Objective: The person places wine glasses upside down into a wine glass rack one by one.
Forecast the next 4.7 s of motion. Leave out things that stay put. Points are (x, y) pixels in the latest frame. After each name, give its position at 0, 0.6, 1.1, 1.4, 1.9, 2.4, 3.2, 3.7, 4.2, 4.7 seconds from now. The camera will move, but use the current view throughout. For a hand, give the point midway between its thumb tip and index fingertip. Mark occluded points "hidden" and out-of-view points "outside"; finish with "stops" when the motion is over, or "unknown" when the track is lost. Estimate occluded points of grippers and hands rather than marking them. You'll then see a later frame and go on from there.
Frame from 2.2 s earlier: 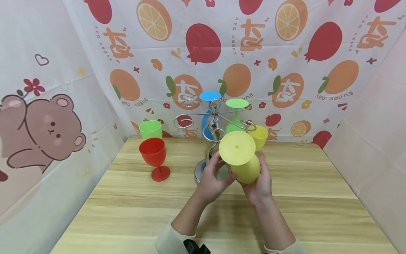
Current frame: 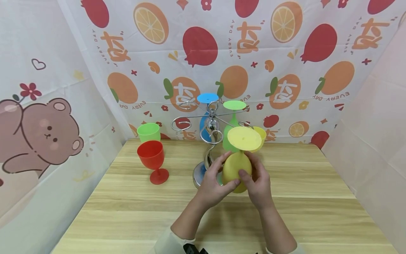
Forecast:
yellow plastic wine glass: (239, 162) (244, 160) (247, 159) (250, 157) (252, 149) (245, 146) (238, 141) (235, 142) (234, 145) (237, 149)
left hand: (225, 166) (228, 168) (232, 168) (235, 166) (238, 154) (231, 151) (224, 148) (220, 149) (218, 152) (221, 157)
right hand: (231, 161) (239, 159) (243, 156) (247, 154) (247, 144) (240, 140) (233, 138) (228, 138) (226, 142) (229, 146)

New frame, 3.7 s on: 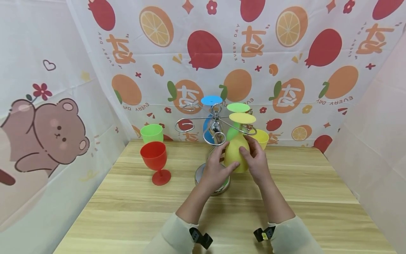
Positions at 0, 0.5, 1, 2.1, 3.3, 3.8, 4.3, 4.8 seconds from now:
yellow plastic wine glass: (239, 145) (238, 148) (241, 152) (241, 152) (246, 153) (244, 151) (244, 153) (244, 155)
left hand: (224, 152) (222, 155) (225, 160) (226, 160) (231, 160) (229, 158) (229, 161) (229, 163)
right hand: (232, 141) (230, 145) (233, 149) (235, 150) (240, 150) (238, 149) (238, 151) (238, 154)

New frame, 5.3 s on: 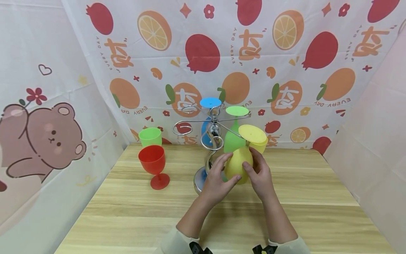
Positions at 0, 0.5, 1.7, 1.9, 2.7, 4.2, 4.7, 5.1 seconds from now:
left hand: (227, 164) (226, 165) (213, 161) (206, 155) (199, 130) (204, 121) stops

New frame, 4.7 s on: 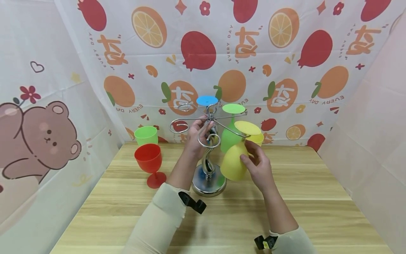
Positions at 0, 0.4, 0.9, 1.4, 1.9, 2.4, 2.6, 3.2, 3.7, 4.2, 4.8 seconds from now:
yellow plastic wine glass: (238, 154) (238, 154) (239, 152) (241, 149) (240, 146) (240, 142) stops
yellow plastic wine glass: (256, 140) (256, 140) (256, 140) (256, 140) (256, 140) (256, 140) (256, 140) (256, 140) (251, 150) stops
right hand: (233, 149) (234, 149) (234, 149) (234, 145) (232, 142) (232, 138) (232, 138) (245, 130) (237, 130) (237, 133) (238, 135)

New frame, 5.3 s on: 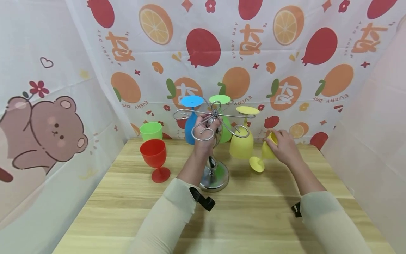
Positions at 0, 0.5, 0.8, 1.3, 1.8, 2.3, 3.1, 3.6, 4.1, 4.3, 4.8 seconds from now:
yellow plastic wine glass: (268, 150) (276, 159) (274, 163) (262, 163) (249, 163) (246, 162) (240, 161) (236, 162) (233, 162) (231, 161) (233, 165)
left hand: (206, 116) (204, 123) (199, 134) (188, 143) (193, 151) (202, 154) (221, 164) stops
right hand: (259, 135) (269, 143) (270, 146) (264, 145) (255, 146) (254, 147) (250, 150) (243, 152) (238, 154) (234, 155) (234, 158)

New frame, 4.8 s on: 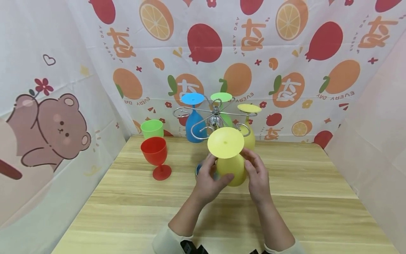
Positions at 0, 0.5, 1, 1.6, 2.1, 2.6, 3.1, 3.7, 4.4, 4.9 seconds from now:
yellow plastic wine glass: (230, 162) (231, 160) (230, 157) (232, 158) (234, 157) (237, 156) (243, 155) (245, 149) (236, 142) (232, 141)
left hand: (220, 161) (218, 159) (217, 157) (215, 157) (222, 162) (223, 159) (228, 159) (232, 151) (223, 144) (219, 143)
right hand: (234, 155) (227, 157) (226, 156) (229, 156) (231, 156) (235, 154) (242, 152) (244, 145) (235, 139) (229, 138)

